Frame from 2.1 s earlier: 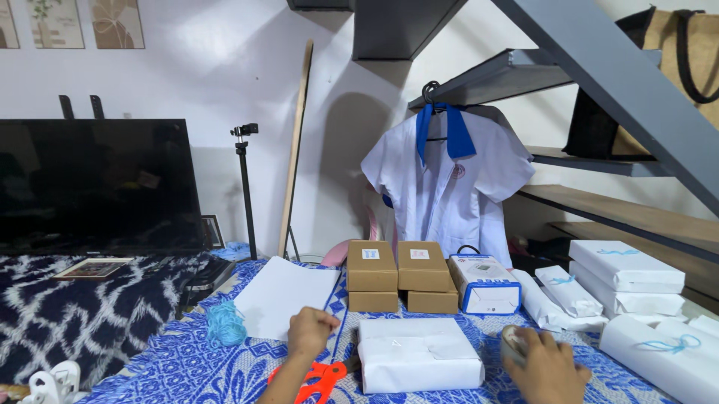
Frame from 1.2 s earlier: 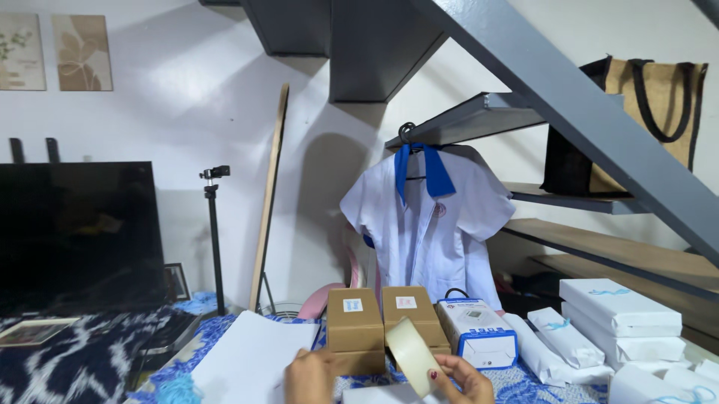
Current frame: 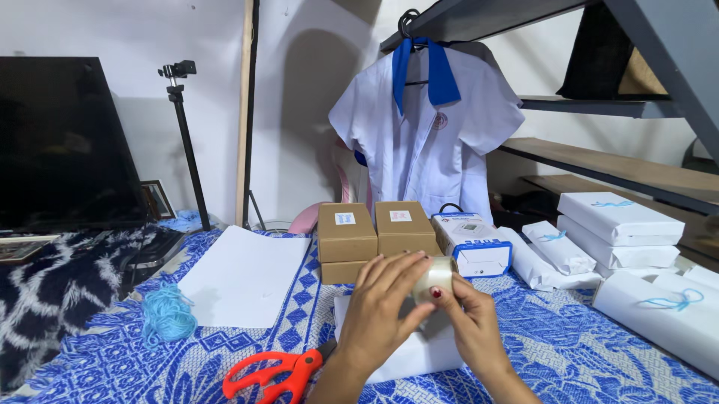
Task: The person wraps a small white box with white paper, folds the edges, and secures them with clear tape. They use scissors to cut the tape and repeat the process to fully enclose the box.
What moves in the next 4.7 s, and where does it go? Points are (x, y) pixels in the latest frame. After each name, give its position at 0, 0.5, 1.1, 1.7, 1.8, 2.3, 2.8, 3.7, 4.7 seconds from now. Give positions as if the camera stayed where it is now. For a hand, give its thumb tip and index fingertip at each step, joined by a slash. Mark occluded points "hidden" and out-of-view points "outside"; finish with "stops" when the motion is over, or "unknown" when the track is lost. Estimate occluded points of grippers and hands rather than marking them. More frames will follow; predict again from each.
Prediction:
roll of clear tape: (433, 281) (421, 287) (440, 315) (417, 294) (418, 287) (422, 302) (428, 300) (426, 304) (387, 395)
left hand: (432, 310)/(425, 260) (415, 316)/(406, 266) (424, 306)/(431, 270) (402, 280)/(413, 262) (401, 282)/(406, 259) (413, 289)/(406, 263) (419, 295)/(415, 265) (393, 283)/(399, 279) (379, 332)/(372, 330)
right hand: (436, 292)/(425, 290) (420, 306)/(415, 301) (466, 273)/(445, 291) (434, 304)/(433, 267) (437, 303)/(438, 267) (450, 297)/(444, 279) (445, 296)/(446, 283) (443, 292)/(439, 280) (383, 352)/(385, 332)

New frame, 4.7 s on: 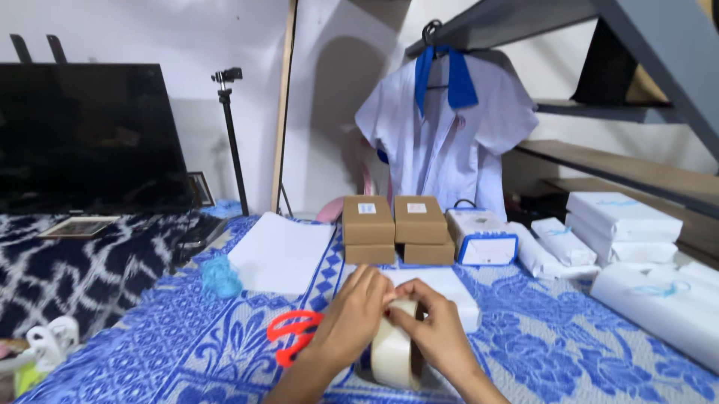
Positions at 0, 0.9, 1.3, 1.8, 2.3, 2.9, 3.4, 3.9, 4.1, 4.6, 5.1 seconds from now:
roll of clear tape: (395, 348) outside hidden outside (417, 303) (407, 292) (392, 302) (377, 300) (377, 301) (440, 329) (440, 329)
orange-handled scissors: (297, 332) (309, 337) (306, 308) (331, 274) (360, 254) (345, 270) (351, 277) (353, 278) (351, 280) (358, 288) (328, 323)
left hand: (391, 297)/(385, 295) (288, 340)/(284, 325) (284, 297)/(286, 280) (301, 276)/(326, 242) (330, 266)/(338, 248) (323, 281)/(337, 256) (324, 287)/(339, 269) (324, 288)/(347, 268) (322, 289)/(344, 268) (332, 297)/(343, 275) (329, 302)/(319, 287)
right hand: (393, 315)/(396, 301) (408, 322)/(408, 319) (402, 326)/(404, 318) (421, 280)/(422, 276) (430, 244)/(431, 241) (426, 254)/(424, 251) (415, 265)/(414, 262) (409, 271)/(406, 270) (408, 273)/(407, 272) (430, 268)/(427, 267) (456, 282)/(451, 273)

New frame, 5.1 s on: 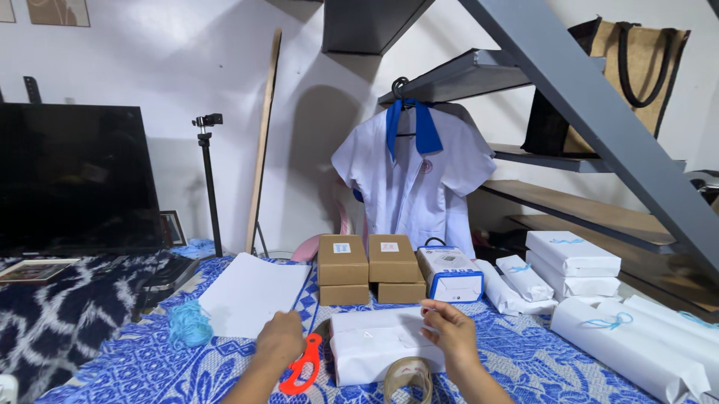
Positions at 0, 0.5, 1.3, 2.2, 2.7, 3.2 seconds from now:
roll of clear tape: (408, 383) (408, 383) (400, 381) (505, 369) stops
orange-handled scissors: (304, 361) (289, 360) stops
box wrapped in white paper: (385, 345) (385, 345) (385, 345) (380, 331) (377, 325) (382, 325)
left hand: (306, 339)/(296, 323) (400, 308)/(400, 298) (359, 305)/(348, 272) (339, 334)/(348, 279) (371, 315)/(374, 313) (372, 322)/(375, 319)
right hand: (427, 315)/(422, 306) (416, 322)/(408, 310) (410, 384)/(422, 339) (419, 366)/(403, 339) (400, 347)/(394, 337) (401, 342)/(398, 335)

